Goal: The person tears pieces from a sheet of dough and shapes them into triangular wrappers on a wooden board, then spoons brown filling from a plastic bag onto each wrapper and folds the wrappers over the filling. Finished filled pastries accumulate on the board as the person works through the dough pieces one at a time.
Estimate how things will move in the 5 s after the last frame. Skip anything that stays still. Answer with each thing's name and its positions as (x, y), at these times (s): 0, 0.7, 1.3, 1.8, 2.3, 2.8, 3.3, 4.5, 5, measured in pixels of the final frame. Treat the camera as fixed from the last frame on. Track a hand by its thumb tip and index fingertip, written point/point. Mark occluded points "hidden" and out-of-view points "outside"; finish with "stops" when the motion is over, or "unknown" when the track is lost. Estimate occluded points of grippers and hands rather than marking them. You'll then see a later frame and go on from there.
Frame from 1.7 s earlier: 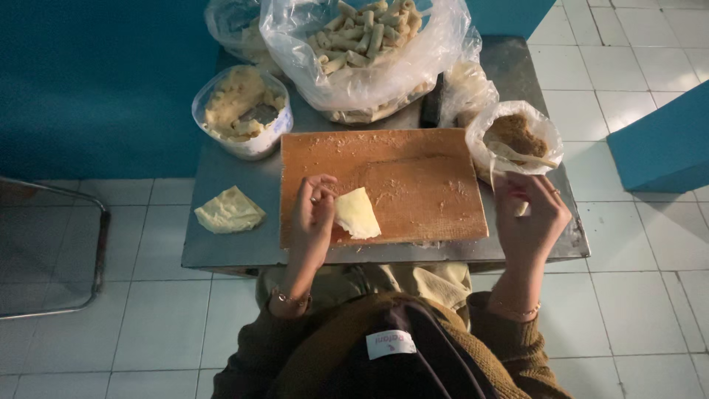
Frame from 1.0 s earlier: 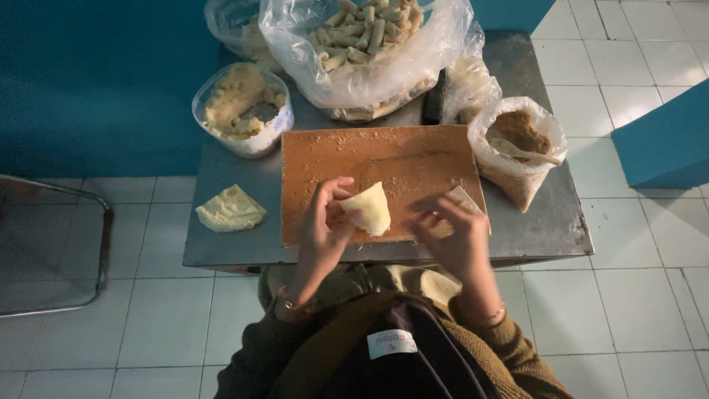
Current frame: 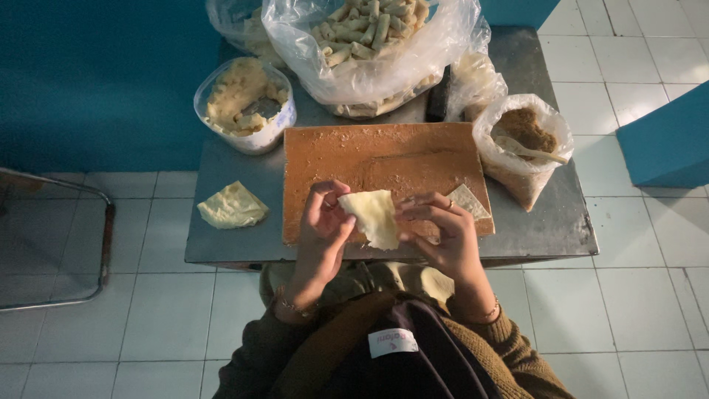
stack of pale dough sheets: (372, 216) (371, 209) (372, 216) (373, 210) (372, 221) (377, 222) (373, 217) (244, 197) (244, 197)
triangular dough wrapper: hidden hidden hidden hidden hidden hidden (429, 193) (388, 208) (399, 220)
left hand: (356, 218)/(344, 189) (382, 242)/(345, 184) (383, 241)/(353, 187) (386, 237)/(366, 187) (372, 237)/(363, 185) (363, 238)/(360, 194) (360, 226)/(371, 192) (370, 234)/(385, 217) (391, 242)/(389, 217)
right hand: (397, 239)/(399, 217) (388, 260)/(394, 230) (394, 243)/(397, 227) (393, 230)/(396, 222) (403, 217)/(397, 212) (406, 218)/(406, 210) (451, 196)/(449, 193) (405, 233)/(406, 215) (401, 244)/(403, 233)

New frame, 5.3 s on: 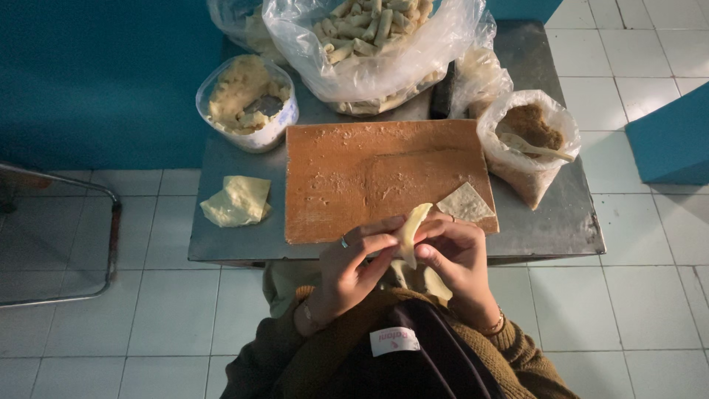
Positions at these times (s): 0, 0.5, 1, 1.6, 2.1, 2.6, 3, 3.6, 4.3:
triangular dough wrapper: hidden hidden hidden hidden hidden (398, 225) (435, 200) (407, 202) (403, 207)
triangular dough wrapper: (411, 231) (415, 232) (388, 208) (388, 223) (395, 222) (366, 228) (354, 213) (340, 216) (341, 212)
left hand: (397, 248)/(394, 235) (397, 249)/(394, 239) (396, 242)/(395, 230) (386, 233)/(379, 235) (380, 237)/(374, 238) (351, 222)/(344, 225) (333, 212)/(327, 217) (333, 206)/(329, 211) (334, 208)/(329, 209)
right hand: (415, 251)/(414, 244) (414, 250)/(414, 247) (408, 237)/(409, 227) (408, 225)/(403, 224) (402, 232)/(401, 218) (415, 227)/(416, 221) (457, 204)/(455, 198) (396, 201)/(402, 179) (392, 214)/(393, 200)

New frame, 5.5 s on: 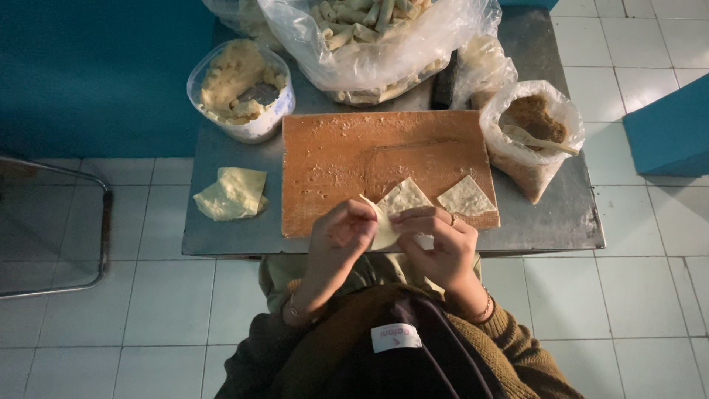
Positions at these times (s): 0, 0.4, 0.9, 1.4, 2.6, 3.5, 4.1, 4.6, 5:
triangular dough wrapper: (380, 225) (384, 235) (394, 234) (393, 235) (399, 226) (377, 222) (385, 217) (392, 215) (388, 230)
left hand: (375, 225)/(375, 223) (381, 243)/(375, 238) (400, 273)/(396, 266) (404, 281)/(392, 272) (411, 273)/(401, 264) (379, 231)/(376, 229) (388, 241)/(385, 233) (385, 234)/(379, 231) (388, 232)/(384, 226)
right hand: (402, 233)/(402, 224) (406, 255)/(400, 235) (409, 262)/(412, 244) (406, 266)/(409, 252) (415, 247)/(416, 237) (404, 226)/(403, 226) (403, 231)/(405, 223) (394, 242)/(400, 226) (397, 231)/(405, 226)

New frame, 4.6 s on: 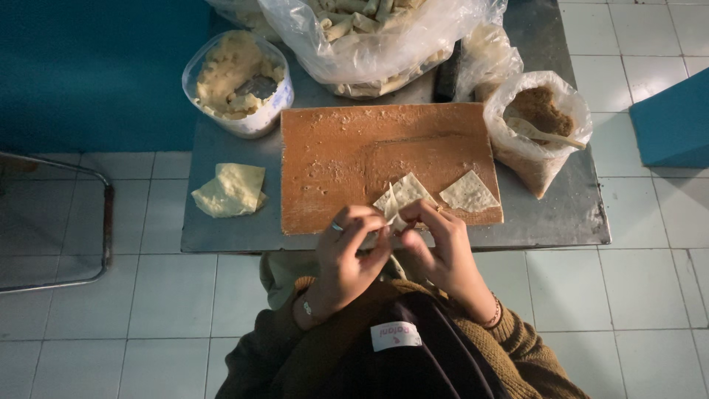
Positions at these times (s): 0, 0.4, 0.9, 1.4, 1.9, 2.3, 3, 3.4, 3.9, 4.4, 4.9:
triangular dough wrapper: (393, 211) (390, 226) (389, 223) (367, 210) (308, 191) (322, 198) (337, 206) (327, 208) stops
triangular dough wrapper: hidden hidden hidden (402, 215) (439, 191) (453, 235) (403, 170) (324, 150) (291, 151) (317, 152) (320, 153)
left hand: (387, 230)/(380, 226) (390, 227)/(385, 222) (380, 219)/(378, 220) (336, 194)/(343, 196) (280, 182)/(284, 178) (367, 214)/(363, 213) (321, 191)/(326, 174) (296, 189)/(289, 188) (245, 168)/(235, 177) (248, 179)/(227, 169) (242, 169)/(229, 160)
right hand: (395, 238)/(402, 221) (399, 226)/(407, 221) (410, 219)/(415, 216) (425, 218)/(427, 225) (442, 209)/(445, 219) (462, 225)/(462, 232) (418, 173)/(408, 155) (331, 145)/(325, 129) (304, 148)/(291, 126) (335, 147)/(326, 120) (344, 182)/(344, 156)

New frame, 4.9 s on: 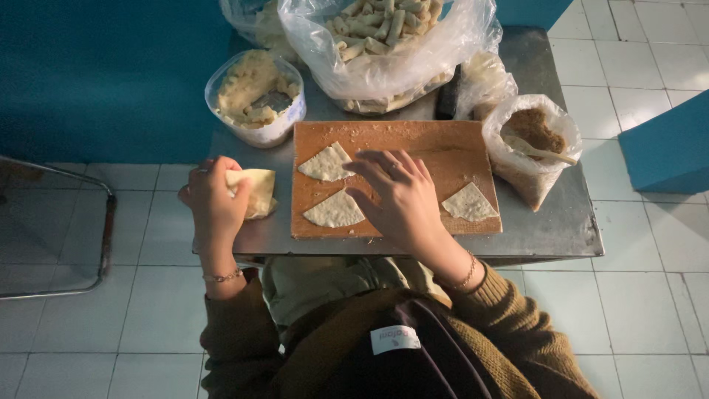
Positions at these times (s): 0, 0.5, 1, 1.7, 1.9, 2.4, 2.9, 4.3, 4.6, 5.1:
stack of pale dough sheets: (251, 188) (330, 196) (357, 204) (360, 208) (368, 219) (348, 222) (327, 227) (353, 209) (354, 206) (365, 241)
triangular dough wrapper: hidden hidden hidden hidden (375, 208) (386, 193) (372, 241) (379, 207) (383, 210) (375, 215)
left hand: (249, 180)/(238, 171) (337, 199)/(325, 177) (366, 226)/(347, 185) (368, 220)/(343, 182) (363, 224)/(342, 187) (328, 233)/(299, 207) (311, 224)/(284, 194) (382, 219)/(363, 197) (375, 217)/(368, 210) (353, 208)/(361, 218)
right hand: (350, 192)/(351, 167) (345, 225)/(347, 205) (374, 226)/(383, 209) (386, 205)/(385, 201) (393, 193)/(387, 190) (415, 182)/(400, 171) (373, 227)/(368, 219) (379, 197)/(373, 188) (385, 198)/(377, 190) (382, 204)/(371, 199)

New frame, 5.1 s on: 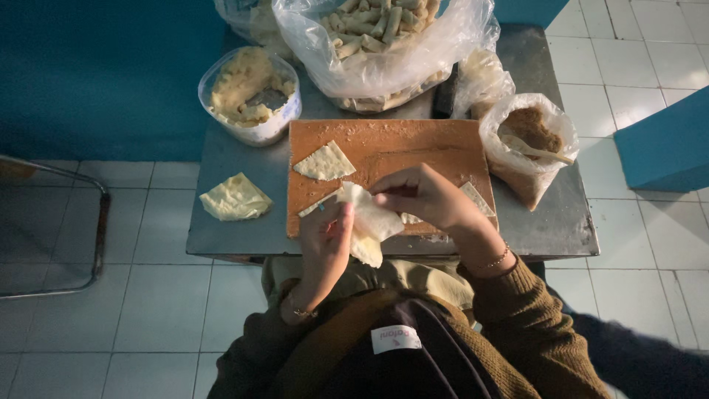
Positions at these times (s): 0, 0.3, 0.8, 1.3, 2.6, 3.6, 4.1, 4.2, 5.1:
stack of pale dough sheets: (361, 242) (358, 233) (342, 208) (346, 205) (368, 222) (331, 211) (254, 179) (240, 188) (239, 191)
triangular dough wrapper: (371, 214) (372, 214) (381, 149) (389, 159) stops
triangular dough wrapper: hidden hidden hidden hidden hidden (454, 170) (447, 152) (447, 154) (452, 156)
left hand: (350, 208)/(357, 218) (360, 215)/(361, 217) (339, 198)/(348, 182) (340, 204)/(352, 173) (365, 232)/(360, 194) (303, 219)/(283, 201) (231, 178)/(236, 164) (221, 176)/(226, 168) (203, 104)/(195, 94)
right hand: (378, 204)/(368, 198) (383, 205)/(369, 204) (392, 150)/(391, 148) (386, 197)/(379, 182) (389, 218)/(385, 209) (489, 168)/(470, 155) (446, 170)/(447, 165) (449, 173)/(448, 164) (442, 146)/(439, 137)

